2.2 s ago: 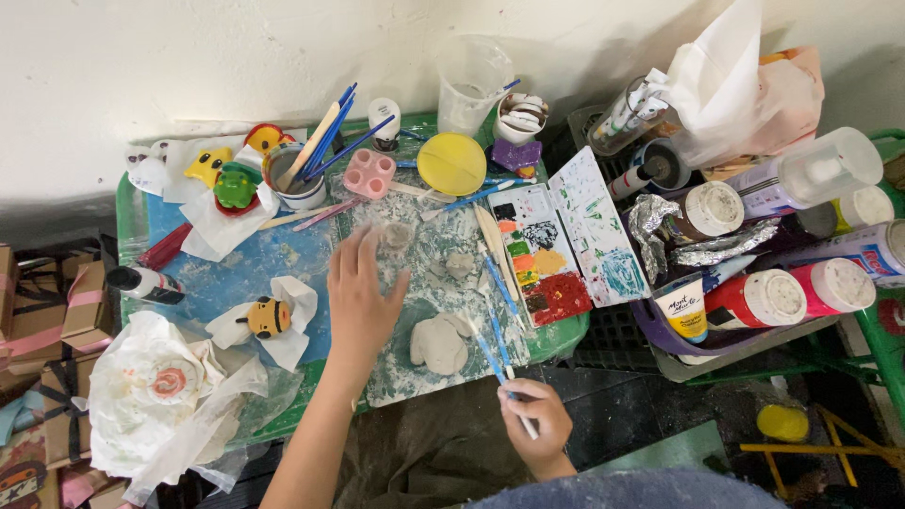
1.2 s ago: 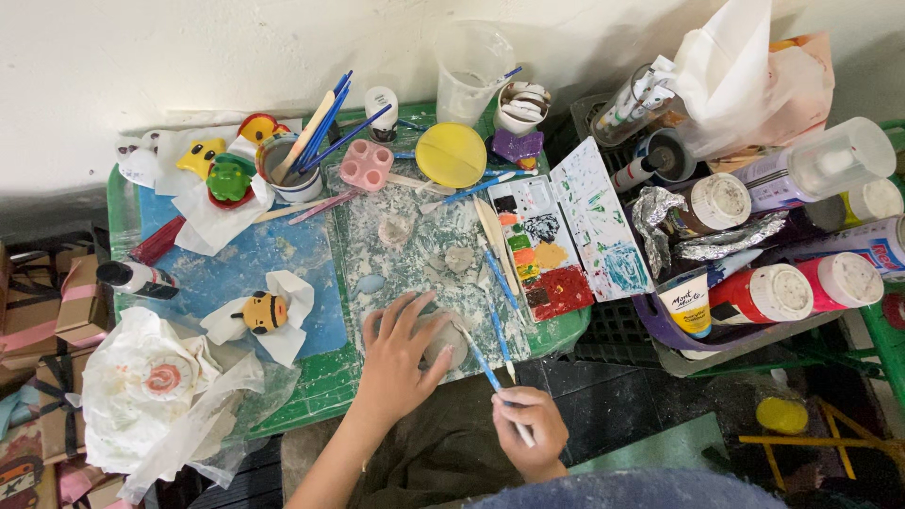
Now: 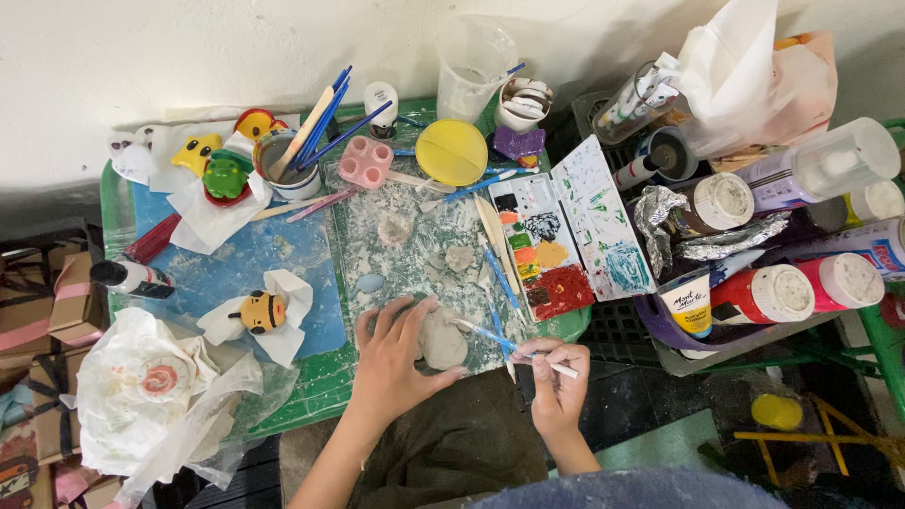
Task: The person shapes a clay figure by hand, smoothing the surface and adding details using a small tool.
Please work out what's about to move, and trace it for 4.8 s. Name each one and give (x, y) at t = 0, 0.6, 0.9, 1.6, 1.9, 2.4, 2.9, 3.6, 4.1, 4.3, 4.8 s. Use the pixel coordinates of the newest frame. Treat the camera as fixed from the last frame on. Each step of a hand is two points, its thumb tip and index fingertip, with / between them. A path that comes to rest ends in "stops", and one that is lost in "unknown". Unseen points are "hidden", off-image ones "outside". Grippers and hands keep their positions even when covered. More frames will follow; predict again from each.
blue sculpting tool with thin white tips: (509, 346) (520, 371) (515, 296) (458, 262) (455, 259) (468, 258) (466, 254) (482, 255) (516, 327) (515, 337) (526, 346)
right hand: (539, 360)/(550, 357) (538, 388)/(544, 378) (540, 262)/(533, 239) (449, 216)/(433, 212) (442, 216)/(427, 211) (463, 209)/(447, 205) (461, 209)/(445, 205) (488, 211)/(472, 205) (541, 334)/(533, 318) (539, 346)/(533, 334) (563, 355)/(557, 346)

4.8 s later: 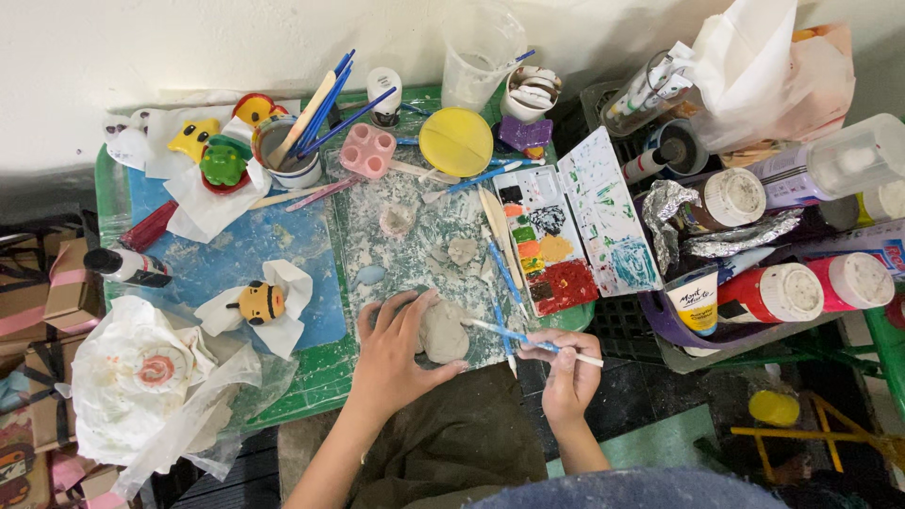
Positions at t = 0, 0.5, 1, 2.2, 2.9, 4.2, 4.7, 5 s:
blue sculpting tool with thin white tips: (529, 341) (525, 345) (519, 325) (518, 333) (487, 357) (506, 350) stops
left hand: (463, 368)/(431, 292) (461, 366)/(431, 291) (461, 366)/(431, 292) (461, 367)/(425, 289) (464, 368)/(434, 302) (475, 363)/(442, 299) (441, 343)/(417, 295) (460, 358)/(440, 309)
right hand: (566, 350)/(560, 341) (557, 358)/(550, 348) (547, 335)/(541, 323) (550, 336)/(540, 333) (502, 375)/(491, 364) (523, 370)/(510, 352) stops

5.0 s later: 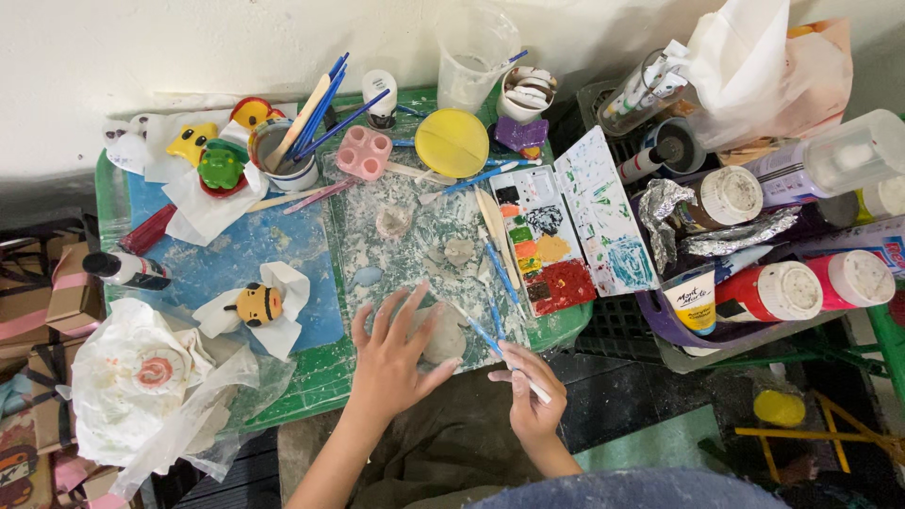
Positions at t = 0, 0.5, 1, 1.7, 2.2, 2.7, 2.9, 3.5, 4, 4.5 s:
blue sculpting tool with thin white tips: (501, 352) (504, 350) (507, 347) (504, 341) (517, 331) (517, 340) (527, 345) (529, 343) (528, 334) (524, 333)
left hand: (457, 359)/(437, 310) (475, 385)/(449, 310) (474, 382)/(442, 309) (455, 361)/(432, 305) stops
right hand: (520, 371)/(507, 351) (521, 359)/(508, 340) (534, 358)/(518, 339) (534, 353)/(516, 345) (553, 341)/(538, 337) (554, 346)/(538, 346) (567, 346)/(549, 348) (573, 343)/(554, 346) (567, 336)/(549, 340) (561, 336)/(544, 337)

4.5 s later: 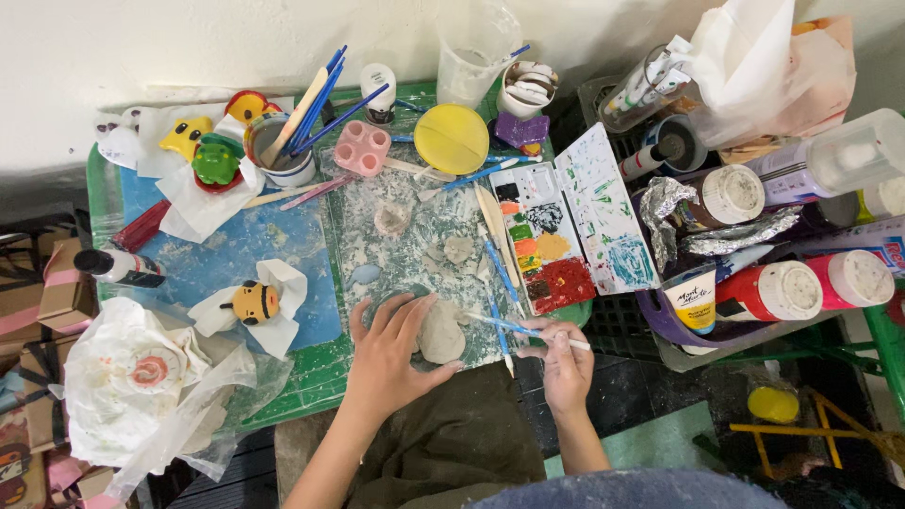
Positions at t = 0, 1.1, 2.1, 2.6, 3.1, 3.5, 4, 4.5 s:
blue sculpting tool with thin white tips: (525, 331) (526, 341) (540, 342) (544, 338) (531, 337) (523, 321) (539, 317) (543, 335)
left hand: (457, 365)/(431, 296) (490, 391)/(464, 319) (464, 355)/(454, 312) (470, 359)/(463, 317) (452, 347)/(441, 304) (459, 357)/(442, 303) (460, 358)/(440, 297) (461, 359)/(439, 296)
right hand: (562, 334)/(544, 335) (558, 345)/(539, 340) (579, 346)/(560, 344) (582, 344)/(561, 342) (568, 346)/(545, 346) (561, 322)/(541, 327) (577, 320)/(559, 323) (582, 336)/(563, 339)

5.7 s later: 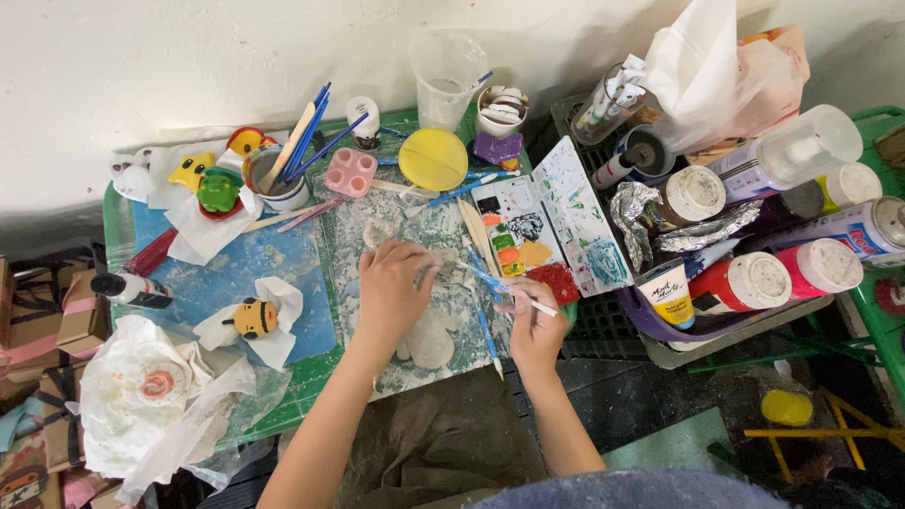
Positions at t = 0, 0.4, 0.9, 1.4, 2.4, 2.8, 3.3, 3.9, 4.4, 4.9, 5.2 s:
blue sculpting tool with thin white tips: (506, 288) (502, 288) (492, 301) (463, 283) (447, 273) stops
blue sculpting tool with white blade tip: (486, 334) (486, 334) (486, 334) (486, 334) hidden hidden hidden hidden (498, 338) (485, 349) (485, 356)
left hand: (433, 271)/(430, 265) (427, 283)/(424, 278) (429, 321)/(427, 313) (420, 327)/(427, 310) (415, 338)/(426, 309) (420, 338)/(422, 309) (439, 358)/(423, 312) (449, 363)/(426, 312) (442, 358)/(420, 308) (448, 363)/(423, 304) (447, 361)/(421, 300)
right hand: (520, 293)/(511, 286) (515, 295)/(507, 288) (500, 318)/(497, 309) (458, 312)/(452, 289) (459, 334)/(437, 319) (463, 328)/(438, 311) (473, 331)/(449, 317) (466, 342)/(439, 319) (486, 336)/(497, 308) (495, 364)/(489, 346) (484, 366)/(476, 346)

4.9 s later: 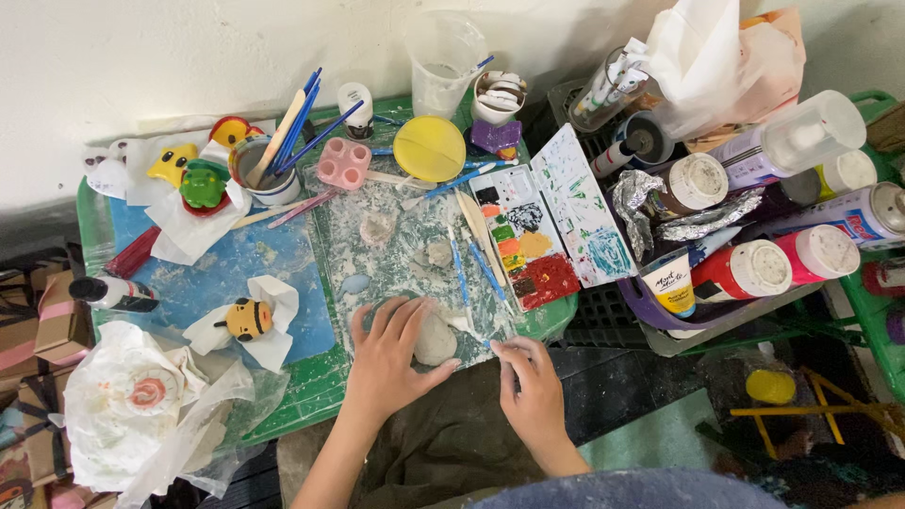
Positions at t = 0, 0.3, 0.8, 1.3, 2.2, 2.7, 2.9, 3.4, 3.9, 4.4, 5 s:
blue sculpting tool with white blade tip: (489, 344) (487, 348) (511, 355) (386, 233) (395, 223) (393, 260) (429, 259) (485, 341) (466, 343) (462, 324) (477, 328)
left hand: (455, 362)/(428, 302) (454, 360)/(425, 299) (451, 358)/(424, 300) (386, 255)/(339, 206) (388, 252)/(366, 209) (390, 253)/(369, 211) (389, 249)/(365, 201) (408, 317)/(399, 279) (446, 362)/(415, 298) stops
right hand: (502, 360)/(496, 343) (489, 363)/(481, 342) (515, 363)/(510, 346) (456, 246)/(439, 233) (474, 238)/(446, 226) (459, 268)/(446, 257) (482, 264)/(471, 252) (504, 352)/(504, 335) (500, 363)/(488, 345) (502, 340)/(488, 326) (515, 341)/(500, 327)

